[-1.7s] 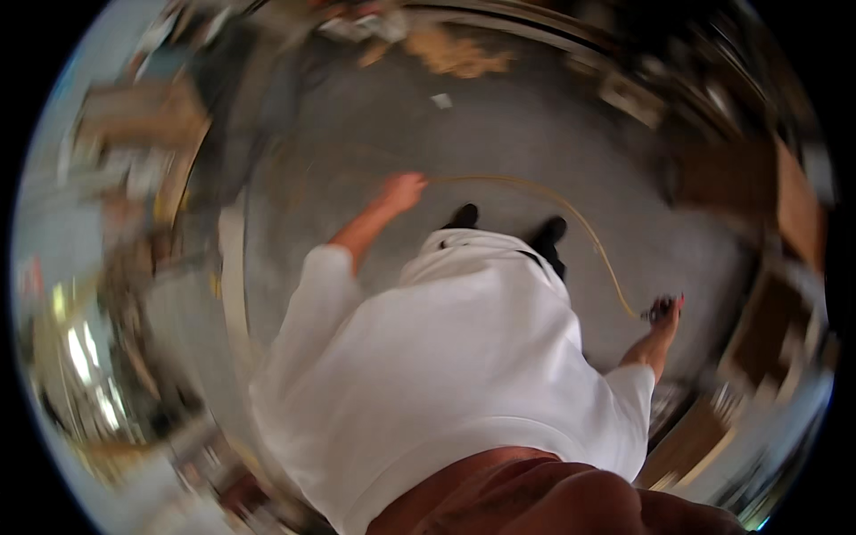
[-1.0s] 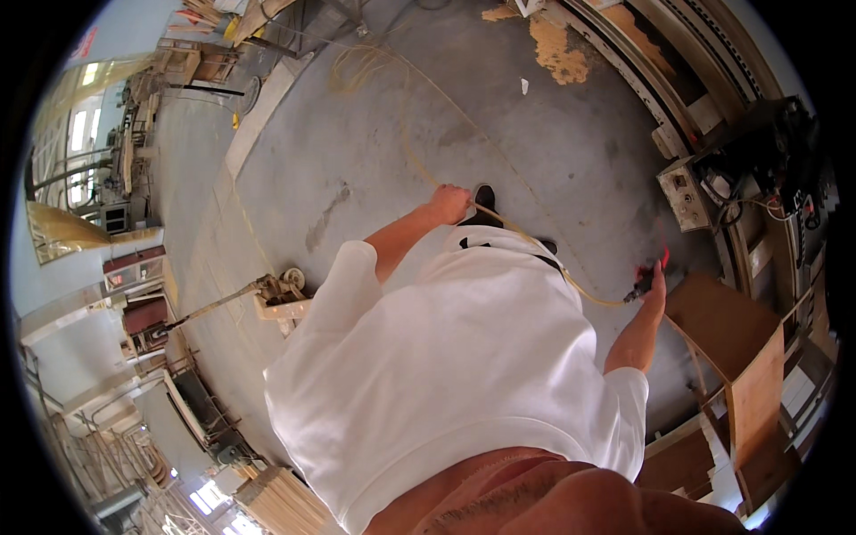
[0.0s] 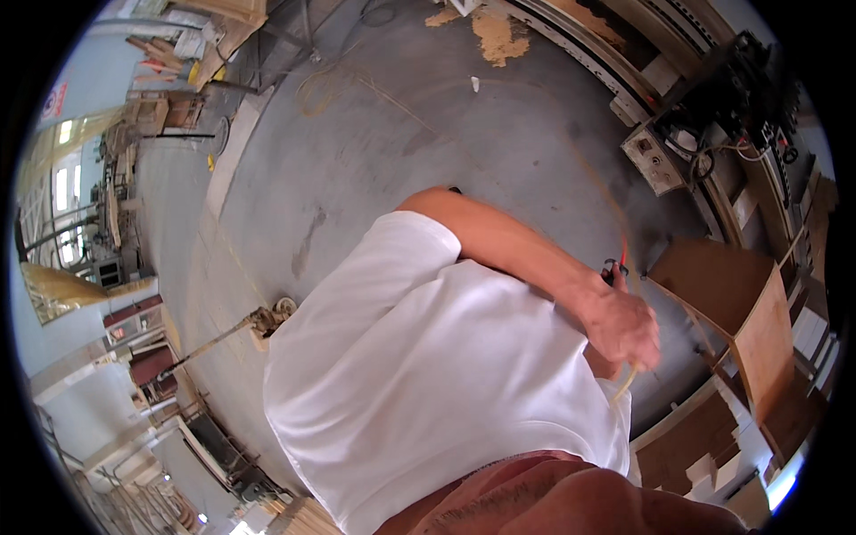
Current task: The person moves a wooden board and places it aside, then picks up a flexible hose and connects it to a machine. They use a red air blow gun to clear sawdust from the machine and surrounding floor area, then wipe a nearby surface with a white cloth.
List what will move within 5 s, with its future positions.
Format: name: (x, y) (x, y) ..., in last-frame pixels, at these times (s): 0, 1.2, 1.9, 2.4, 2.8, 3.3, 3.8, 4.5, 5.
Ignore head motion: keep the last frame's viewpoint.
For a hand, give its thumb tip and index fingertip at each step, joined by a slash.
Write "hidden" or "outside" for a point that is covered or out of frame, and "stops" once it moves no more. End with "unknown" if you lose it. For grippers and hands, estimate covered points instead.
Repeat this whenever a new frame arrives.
air blow gun with red nozzle: (615, 270) (767, 278) (781, 284) (766, 240) (756, 194) (760, 222) (754, 223) (744, 209) (744, 191)
yellow flexible air hose: (625, 383) (654, 220) (739, 251) (736, 237) (734, 230) (741, 227) (736, 228) (731, 226) (721, 219)
left hand: (632, 364)/(634, 363) (583, 151)/(585, 150) (689, 198)/(683, 192) (703, 199)/(697, 193) stops
right hand: (620, 259)/(607, 268) (768, 264)/(760, 275) (783, 269)/(778, 279) (765, 228)/(763, 235) (755, 181)/(753, 188) (758, 207)/(757, 212) (753, 211)/(750, 214) (743, 196)/(741, 201) (746, 181)/(741, 187)

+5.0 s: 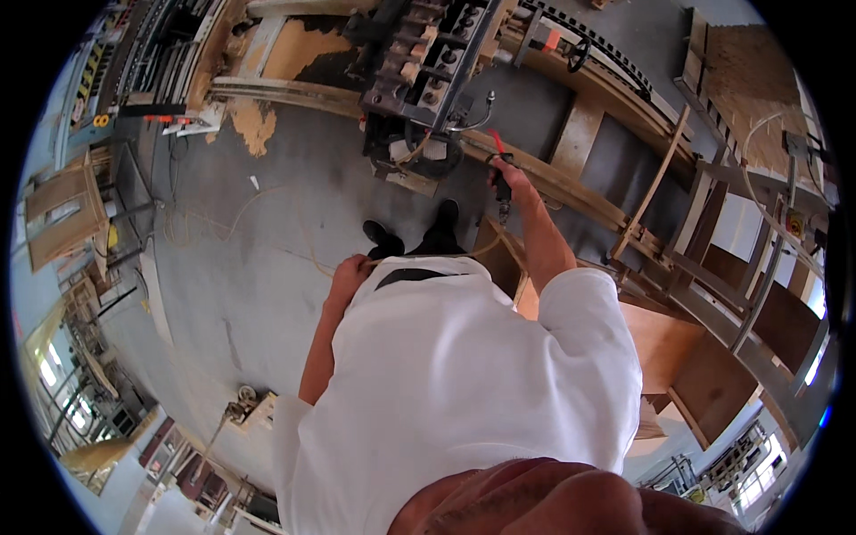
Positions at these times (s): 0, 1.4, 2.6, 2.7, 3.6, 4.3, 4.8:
air blow gun with red nozzle: (502, 170) (512, 183) (360, 74) (358, 69) (334, 104) (218, 312) (216, 284)
yellow flexible air hose: (428, 257) (448, 252) (282, 181) (283, 176) (267, 259) (224, 411) (266, 369)
left hand: (369, 264)/(370, 262) (357, 260)/(358, 257) (254, 235)/(259, 236) (254, 228)/(259, 230) (262, 271)/(265, 271) (194, 464)/(193, 465) (254, 407)/(257, 407)
right hand: (500, 154)/(497, 166) (510, 162)/(507, 170) (353, 61)/(352, 71) (351, 58)/(350, 68) (321, 101)/(326, 106) (218, 319)/(223, 316) (213, 288)/(218, 284)

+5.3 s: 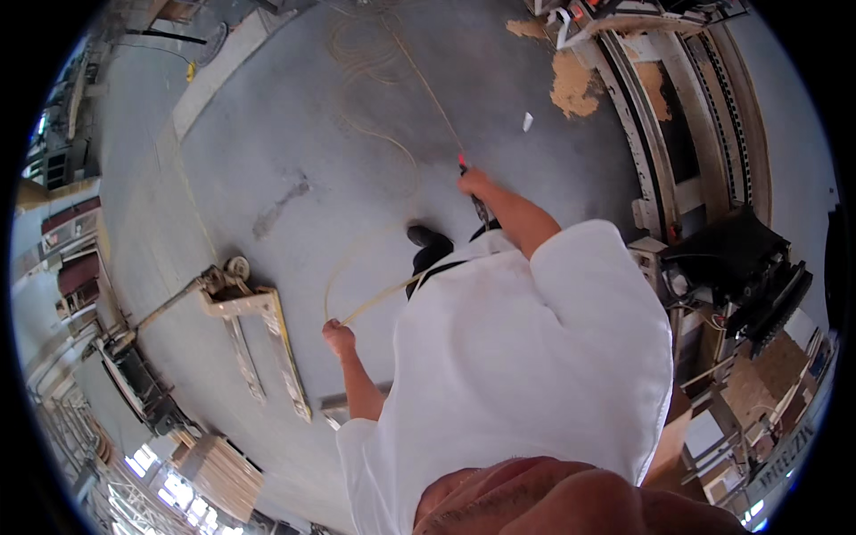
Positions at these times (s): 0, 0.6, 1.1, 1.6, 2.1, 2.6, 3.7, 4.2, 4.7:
air blow gun with red nozzle: (469, 183) (409, 126) (211, 106) (264, 66) (281, 50) outside outside (329, 8) outside
yellow flexible air hose: (391, 290) (243, 256) (200, 270) (203, 190) (195, 146) (206, 124) (213, 104) (223, 89) (235, 41)
left hand: (337, 322)/(337, 322) (143, 328)/(143, 322) (128, 310)/(127, 310) (149, 230)/(150, 234) (142, 159)/(145, 160) (173, 128)/(177, 130) (190, 89)/(192, 91) (194, 69)/(196, 70) (238, 11)/(245, 3)
right hand: (467, 175)/(473, 174) (398, 118)/(402, 122) (209, 109)/(215, 106) (259, 65)/(267, 65) (276, 47)/(284, 50) outside outside (322, 6)/(331, 11) outside

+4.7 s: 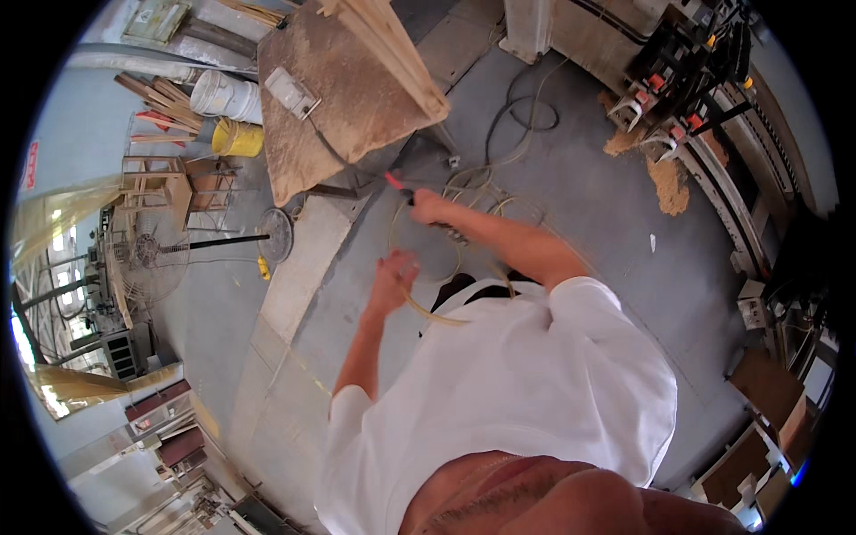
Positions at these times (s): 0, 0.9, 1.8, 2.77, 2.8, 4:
air blow gun with red nozzle: (412, 199) (359, 94) outside outside outside hidden
yellow flexible air hose: (428, 314) (402, 218) (467, 133) hidden hidden hidden
left hand: (408, 272)/(408, 256) (381, 153)/(379, 153) (454, 166)/(458, 174) outside outside outside
right hand: (417, 211)/(424, 211) (372, 134)/(388, 131) (590, 97)/(596, 100) outside outside outside

